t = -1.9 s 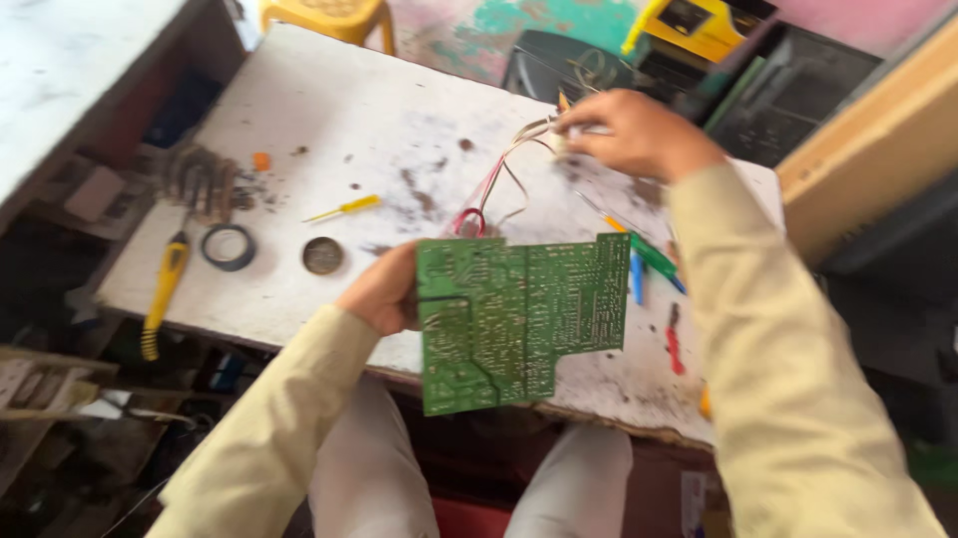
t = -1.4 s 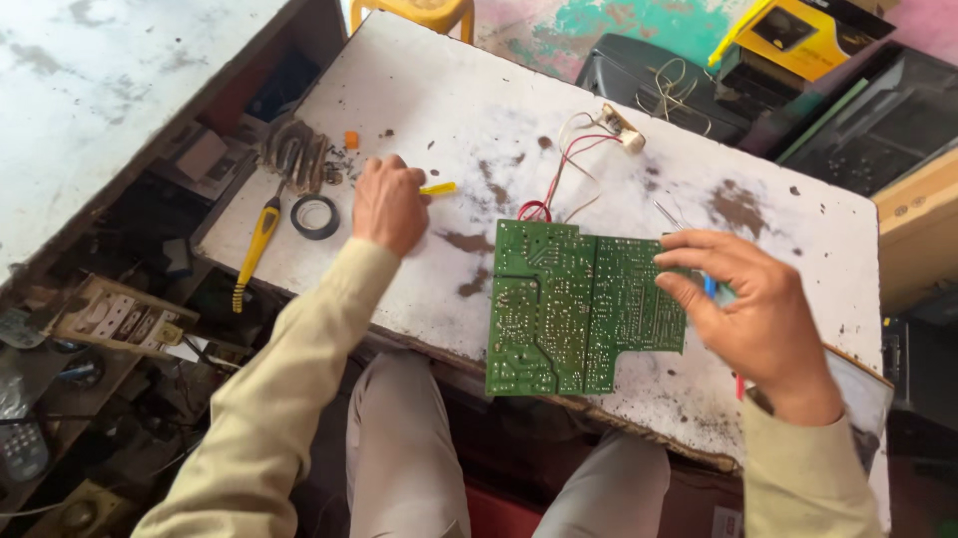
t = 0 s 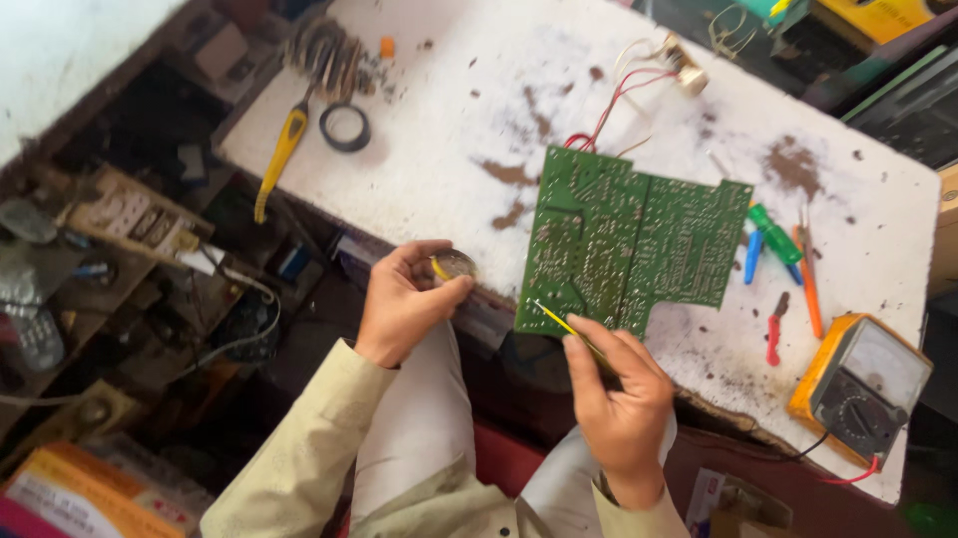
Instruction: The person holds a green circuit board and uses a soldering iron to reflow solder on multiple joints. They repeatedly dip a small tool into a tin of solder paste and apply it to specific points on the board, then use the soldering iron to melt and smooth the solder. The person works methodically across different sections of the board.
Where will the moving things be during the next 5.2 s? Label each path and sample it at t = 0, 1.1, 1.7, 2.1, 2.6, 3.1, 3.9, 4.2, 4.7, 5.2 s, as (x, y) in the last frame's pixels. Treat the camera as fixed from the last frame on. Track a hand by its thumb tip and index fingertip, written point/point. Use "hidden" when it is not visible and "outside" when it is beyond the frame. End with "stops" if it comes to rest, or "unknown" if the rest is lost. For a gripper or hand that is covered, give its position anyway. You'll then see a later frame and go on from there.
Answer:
small yellow screwdriver: (569, 329) (536, 333) (536, 339) (549, 341) (539, 347) (541, 349) (540, 348) (559, 357) (610, 350) (559, 356)
round solder paste tin: (452, 269) (502, 330) (503, 334) (505, 337) (505, 338) (502, 340) (506, 343) (505, 346) (510, 345) (525, 353)
left hand: (468, 275)/(455, 240) (506, 350)/(508, 299) (510, 359)/(511, 297) (514, 364)/(514, 302) (515, 364)/(516, 301) (513, 367)/(513, 300) (514, 371)/(515, 303) (515, 373)/(515, 305) (515, 370)/(520, 306) (530, 384)/(536, 316)
right hand: (572, 343)/(579, 321) (547, 344)/(540, 326) (548, 351)/(544, 335) (560, 347)/(558, 334) (554, 363)/(547, 345) (557, 364)/(548, 345) (552, 365)/(547, 344) (574, 371)/(571, 355) (630, 357)/(612, 352) (569, 375)/(565, 354)

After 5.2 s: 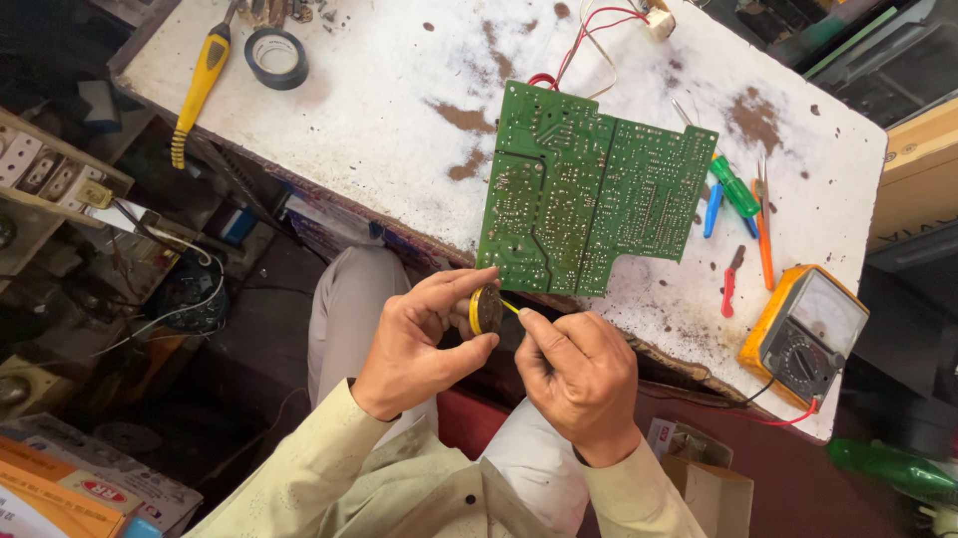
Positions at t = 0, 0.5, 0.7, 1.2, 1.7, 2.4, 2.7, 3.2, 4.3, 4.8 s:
small yellow screwdriver: (519, 312) (523, 315) (564, 315) (592, 292) (588, 247) (577, 251) (576, 246) (578, 243) (590, 250) (578, 245)
round solder paste tin: (485, 311) (487, 313) (482, 307) (456, 291) (421, 273) (468, 262) (468, 262) hidden (467, 263) (466, 264)
left hand: (491, 342)/(496, 273) (492, 345)/(498, 275) (488, 338)/(489, 268) (458, 316)/(456, 257) (424, 296)/(419, 242) (467, 286)/(465, 231) (468, 287)/(466, 232) unknown
right hand: (530, 332)/(526, 310) (535, 338)/(530, 316) (578, 328)/(578, 311) (619, 308)/(593, 292) (596, 275)/(592, 251) (578, 282)/(585, 251) (574, 274)/(581, 246) (577, 271)/(583, 243) (590, 275)/(596, 248) (571, 278)/(583, 253)

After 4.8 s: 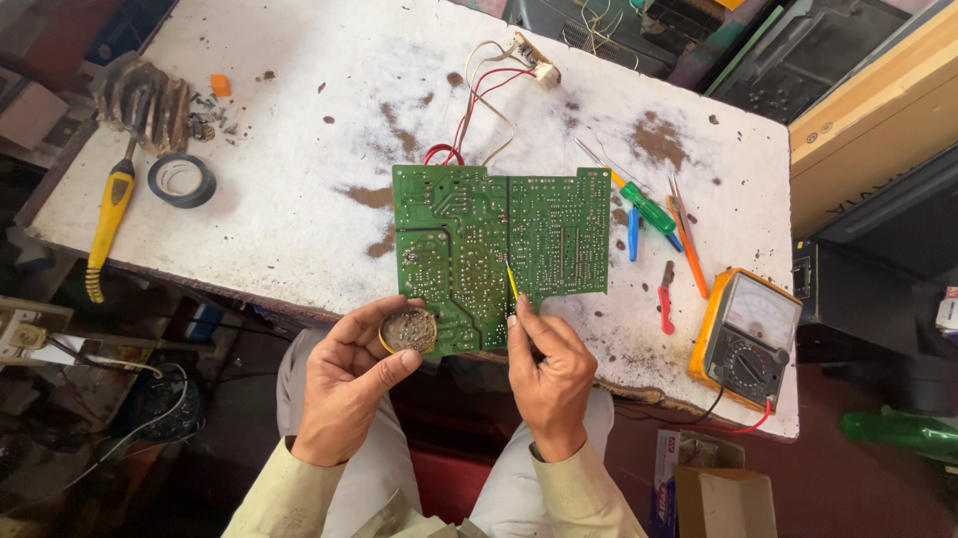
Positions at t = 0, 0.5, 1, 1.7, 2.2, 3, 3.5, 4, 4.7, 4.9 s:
small yellow screwdriver: (515, 290) (518, 291) (471, 350) (468, 350) (504, 351) (479, 350) (479, 359) (550, 300) (524, 291) (520, 285)
round solder paste tin: (407, 332) (412, 331) (428, 340) (436, 346) (431, 345) (430, 344) (434, 346) (425, 346) stops
left hand: (411, 357)/(401, 300) (418, 361)/(406, 299) (441, 373)/(427, 302) (452, 375)/(437, 308) (448, 376)/(432, 309) (446, 375)/(431, 308) (451, 377)/(436, 310) (441, 377)/(425, 311) stops
right hand: (515, 323)/(520, 297) (519, 321)/(524, 297) (491, 372)/(483, 349) (487, 375)/(474, 352) (529, 369)/(523, 349) (497, 367)/(499, 347) (487, 384)/(474, 361) (558, 315)/(556, 296) (525, 307)/(533, 293) (519, 304)/(526, 288)

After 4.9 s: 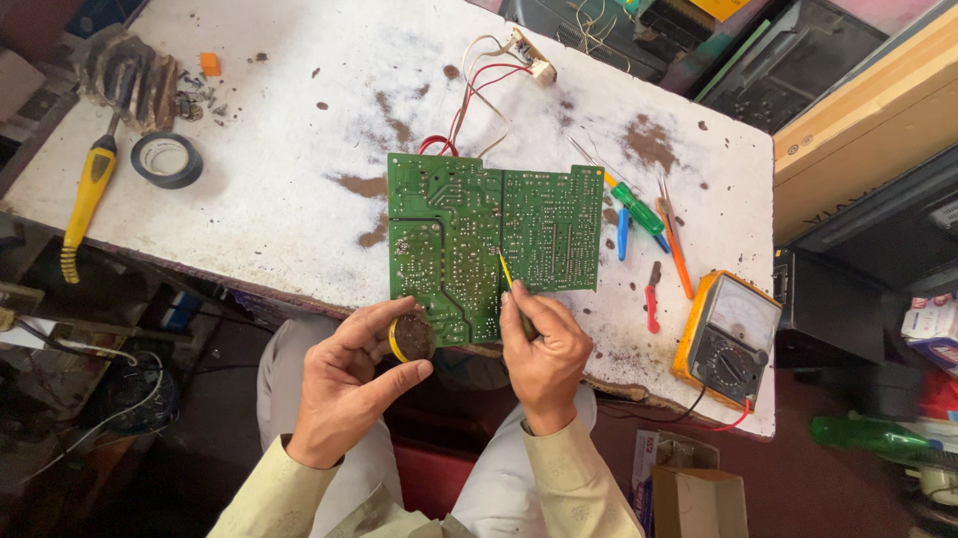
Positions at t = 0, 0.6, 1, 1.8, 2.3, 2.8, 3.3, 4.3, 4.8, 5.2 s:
right hand: (508, 299)/(516, 284) (518, 294)/(514, 281) (523, 295)/(510, 290) (502, 298)/(506, 293) (503, 298)/(510, 293) (509, 297)/(512, 291) (497, 301)/(505, 292) (500, 309)/(500, 289) (526, 296)/(541, 269) (503, 295)/(504, 289)

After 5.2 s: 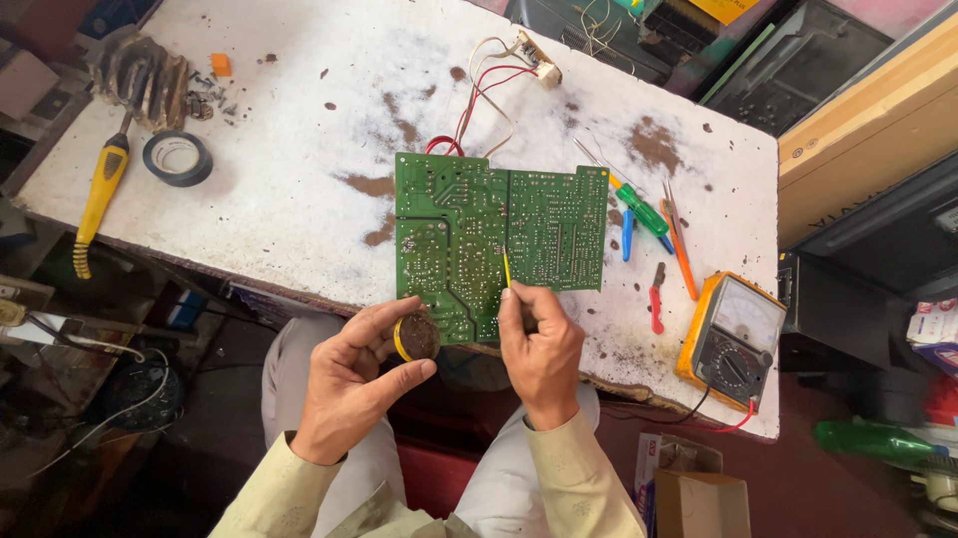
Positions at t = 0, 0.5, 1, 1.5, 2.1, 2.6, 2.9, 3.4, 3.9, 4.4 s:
small yellow screwdriver: (509, 279) (512, 283) (514, 284) (626, 267) (603, 267) stops
round solder paste tin: (416, 336) (415, 336) (412, 336) (317, 274) (311, 241) stops
yellow soldering iron: (111, 166) (111, 166) (111, 166) (111, 166) (108, 171) (236, 337) (567, 411) outside (668, 428) (660, 409)
left hand: (429, 371)/(418, 301) (428, 369)/(417, 300) (422, 367)/(414, 300) (336, 293)/(310, 249) (142, 185)/(108, 185) (280, 355)/(256, 360) (513, 521)/(520, 477) (348, 242)/(334, 210) (375, 224)/(395, 215) (376, 222)/(396, 211)
right hand: (507, 295)/(509, 289) (507, 301)/(514, 297) (510, 302)/(517, 295) (611, 275)/(617, 269) (661, 238)/(660, 238) (344, 390)/(348, 340) (546, 418)/(566, 391) outside (669, 441)/(673, 421) (663, 421)/(662, 400)

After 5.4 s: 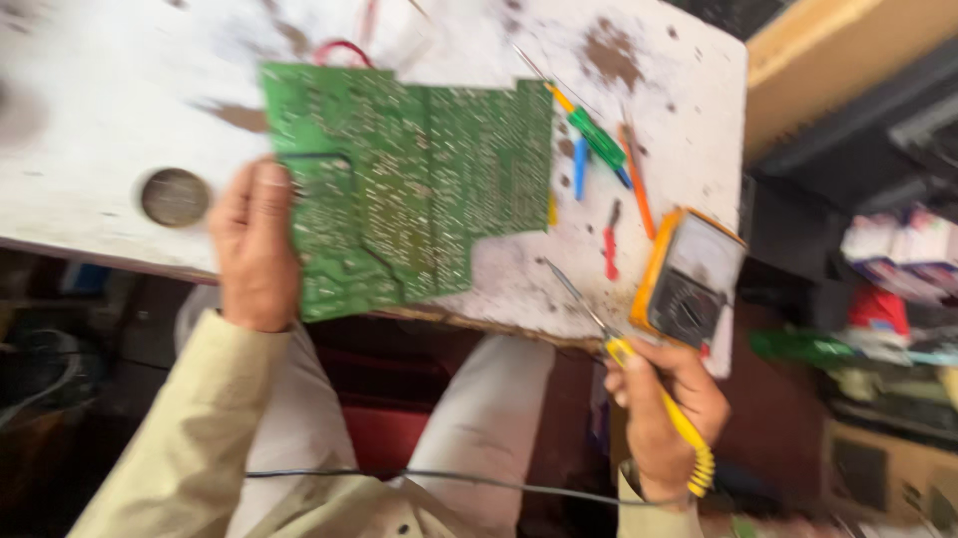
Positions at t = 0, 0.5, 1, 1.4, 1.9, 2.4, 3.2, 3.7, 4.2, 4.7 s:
yellow soldering iron: (624, 356) (543, 285) (538, 279) (539, 280) (621, 324) (617, 356) (615, 346) (566, 297) (539, 281) (542, 282)
left hand: (272, 171)/(305, 166) (280, 160)/(320, 149) (281, 161)/(324, 152) (282, 162)/(324, 150) (272, 161)/(307, 156) (256, 156)/(300, 155) (259, 159)/(302, 164) (282, 162)/(323, 151) stops
right hand: (637, 360)/(635, 347) (566, 289)/(556, 283) (560, 279)/(550, 275) (562, 280)/(552, 274) (644, 329)/(636, 322) (629, 361)/(625, 347) (625, 352)/(621, 339) (590, 296)/(577, 292) (561, 278)/(549, 279) (564, 280)/(549, 282)

